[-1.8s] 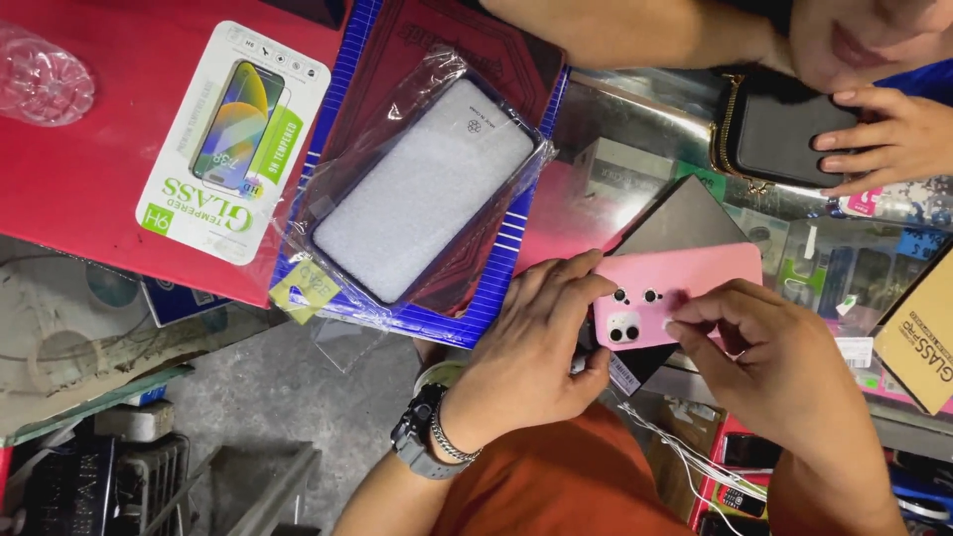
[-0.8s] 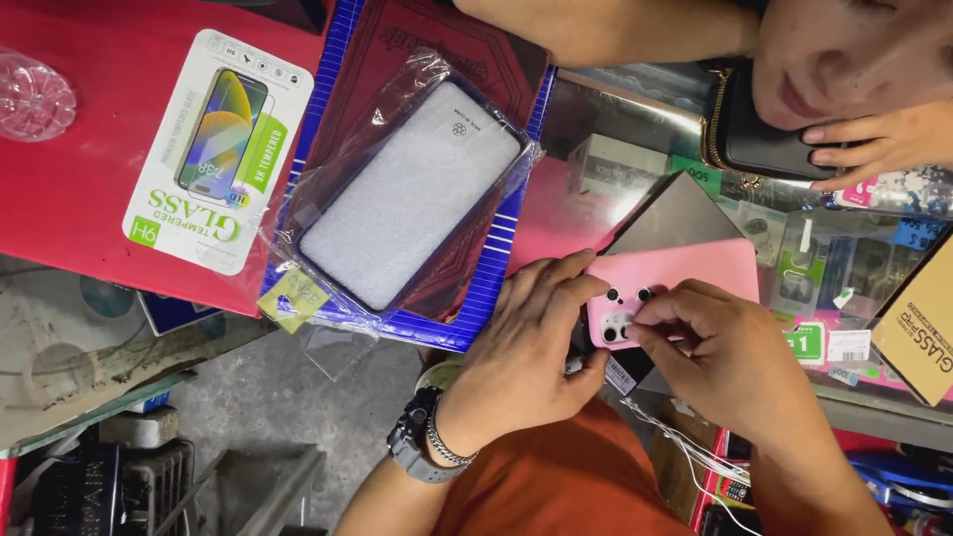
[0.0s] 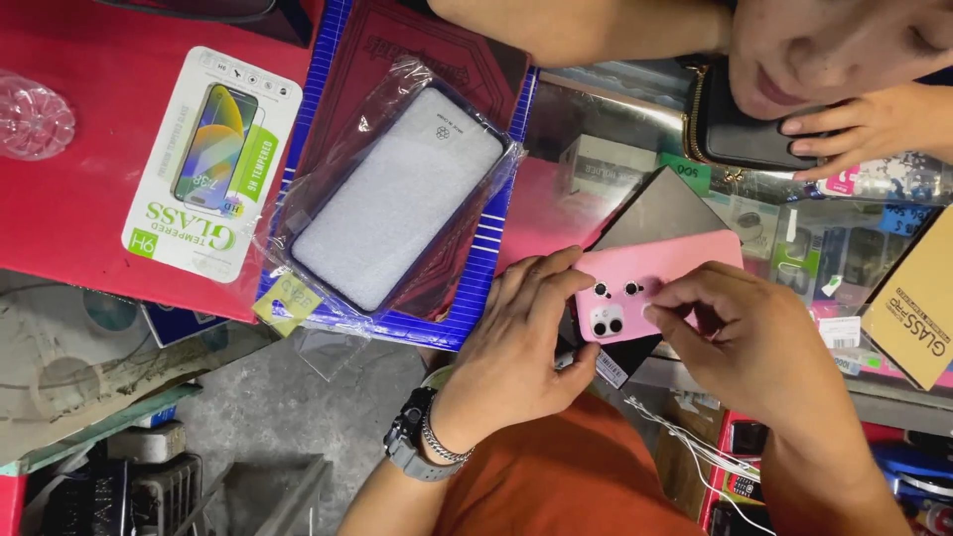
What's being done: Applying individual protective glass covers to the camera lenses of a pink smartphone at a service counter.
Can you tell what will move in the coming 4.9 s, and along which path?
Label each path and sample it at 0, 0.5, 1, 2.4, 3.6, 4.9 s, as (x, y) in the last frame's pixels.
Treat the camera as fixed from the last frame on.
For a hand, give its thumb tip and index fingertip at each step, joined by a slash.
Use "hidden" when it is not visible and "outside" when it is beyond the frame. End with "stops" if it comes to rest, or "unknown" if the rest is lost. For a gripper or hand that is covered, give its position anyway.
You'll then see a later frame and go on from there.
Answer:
small white cleaning wipe: (648, 310) (691, 315) (746, 377) (610, 318) (610, 323) (596, 324)
right hand: (656, 315)/(654, 311) (703, 319)/(700, 306) (772, 385)/(756, 371) (625, 326)/(616, 321) (633, 326)/(618, 327) (616, 330)/(603, 332)

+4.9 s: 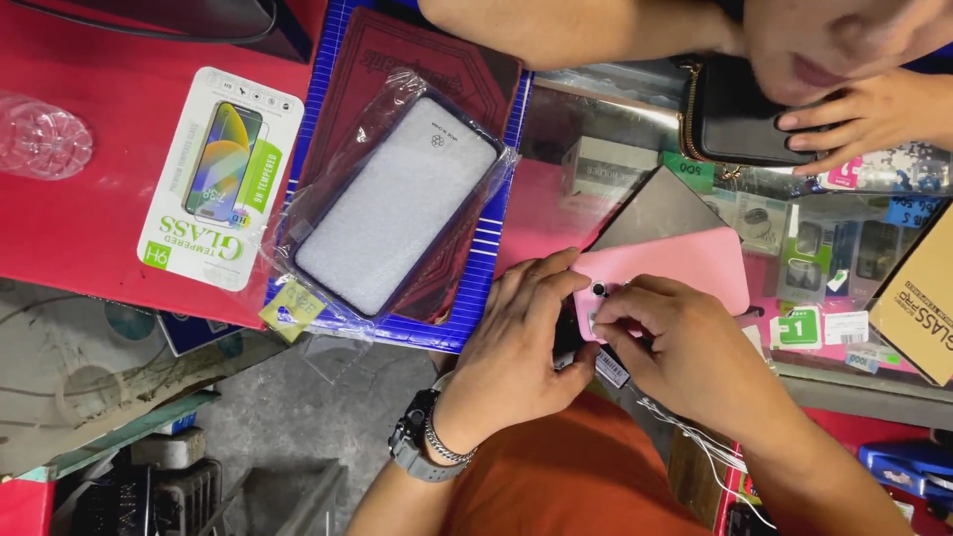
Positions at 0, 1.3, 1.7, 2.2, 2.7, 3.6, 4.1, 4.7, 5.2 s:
small white cleaning wipe: (594, 323) (616, 317) (636, 323) (611, 319) (643, 310) (609, 319) (770, 308) (761, 340) (777, 341)
left hand: (589, 351)/(582, 281) (590, 349)/(581, 283) (592, 347)/(583, 282) (591, 350)/(584, 283) (593, 348)/(584, 284) (590, 352)/(585, 283) (592, 331)/(599, 288) (586, 300)/(589, 305) (610, 310)/(596, 305)
right hand: (614, 328)/(601, 331) (634, 322)/(625, 326) (654, 325)/(639, 326) (636, 325)/(621, 332) (653, 314)/(648, 312) (633, 328)/(617, 334) (779, 309)/(769, 309) (759, 337)/(749, 330) (686, 341)/(673, 329)

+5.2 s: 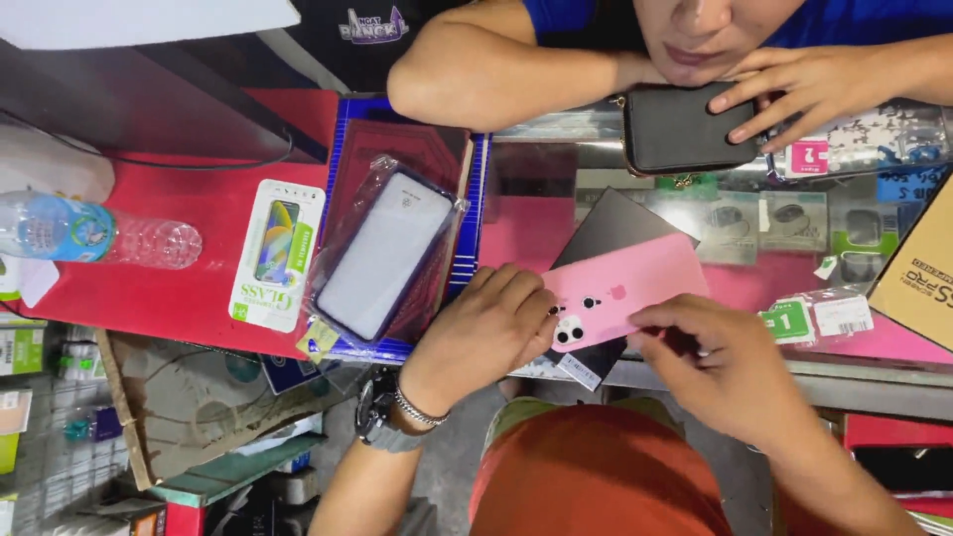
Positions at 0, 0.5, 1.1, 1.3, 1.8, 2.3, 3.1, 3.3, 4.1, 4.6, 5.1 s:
round camera lens protector: (554, 310) (570, 343) (570, 355) (569, 355) (559, 362) (553, 365) stops
left hand: (554, 315)/(543, 313) (563, 348)/(557, 331) (564, 363)/(563, 346) (562, 363)/(564, 346) (559, 372)/(555, 350) stops
right hand: (636, 338)/(629, 329) (582, 354)/(573, 349) (581, 355)/(573, 363) (580, 356)/(573, 365) (568, 364)/(562, 370) (563, 368)/(560, 376) (573, 361)/(568, 369) (573, 360)/(570, 369) (577, 360)/(574, 367) (581, 357)/(576, 369) (599, 354)/(589, 353)

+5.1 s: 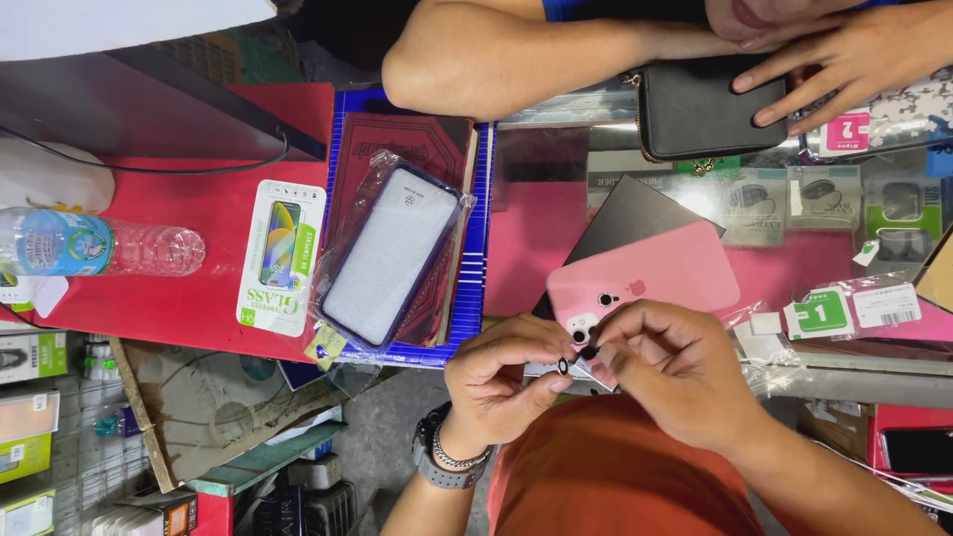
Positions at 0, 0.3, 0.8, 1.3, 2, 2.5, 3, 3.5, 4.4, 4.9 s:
round camera lens protector: (563, 366) (570, 355) hidden hidden hidden hidden hidden hidden (569, 340) (569, 342)
small black round backing film: (590, 353) (694, 307) (709, 324) (709, 327) (707, 328) (707, 329) (708, 331) (711, 330) (731, 325) (734, 323)
left hand: (566, 375)/(560, 355) (568, 363)/(569, 347) (577, 354)/(582, 338) (571, 352)/(566, 348) (568, 351)/(561, 351) (544, 352)/(557, 357) (543, 358)/(553, 355) (544, 354)/(555, 358) (545, 347)/(556, 345) (549, 347)/(558, 343)
right hand: (614, 352)/(604, 352) (713, 311)/(702, 308) (727, 322)/(723, 323) (725, 324)/(721, 327) (722, 325)/(719, 328) (721, 326)/(719, 329) (721, 328)/(719, 329) (723, 328)/(719, 328) (748, 327)/(743, 323) (750, 323)/(745, 321)

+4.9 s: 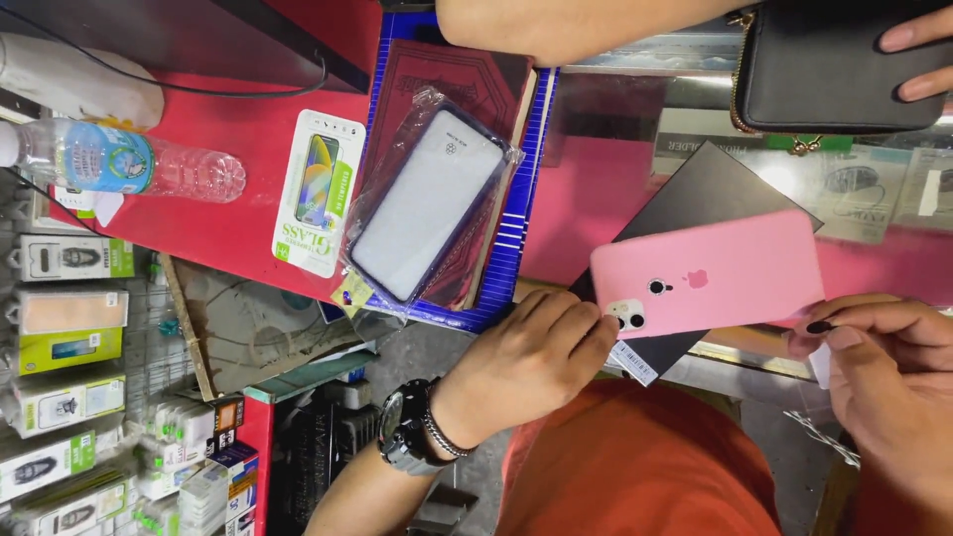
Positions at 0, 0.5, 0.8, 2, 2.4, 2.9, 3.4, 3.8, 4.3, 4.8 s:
small black round backing film: (819, 326) (817, 327) (818, 327) (914, 325) outside outside (948, 355) (868, 350) (779, 336) (739, 338)
left hand: (596, 325)/(607, 323) (599, 332)/(613, 324) (596, 329)/(621, 320) (584, 320)/(594, 322) (580, 317)/(597, 316) (563, 320)/(570, 327) (563, 317)/(567, 328) (580, 328)/(581, 328) (576, 326)/(590, 319) (574, 346)/(566, 334)
right hand: (840, 329)/(833, 325) (835, 328)/(828, 328) (833, 326)/(825, 328) (934, 333)/(918, 333) outside outside outside/(945, 367) (897, 340)/(871, 350) (793, 341)/(780, 344) (765, 344)/(748, 338)

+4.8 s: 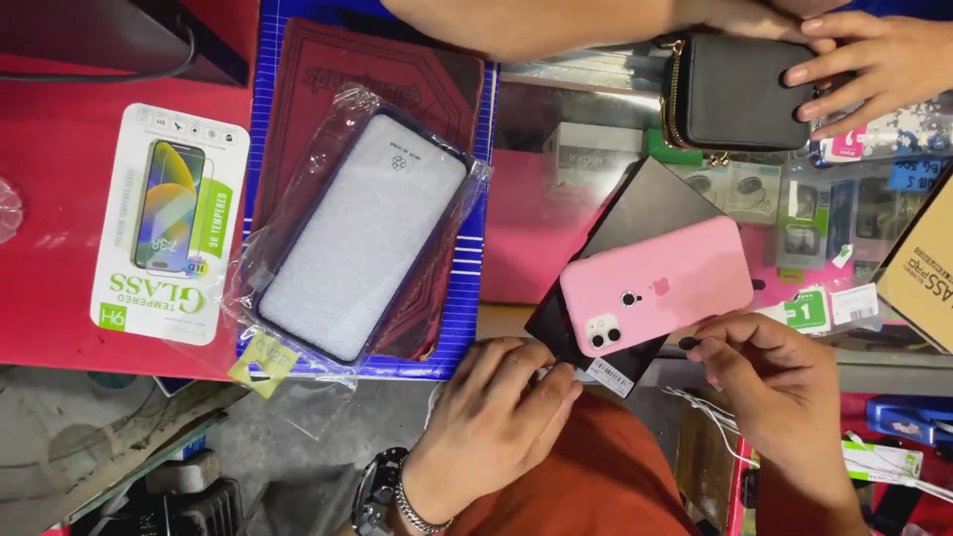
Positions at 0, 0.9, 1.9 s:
left hand: (575, 386)/(563, 374) (559, 498)/(556, 484) (662, 481)/(656, 464)
right hand: (711, 344)/(697, 341) (742, 357)/(733, 344) outside

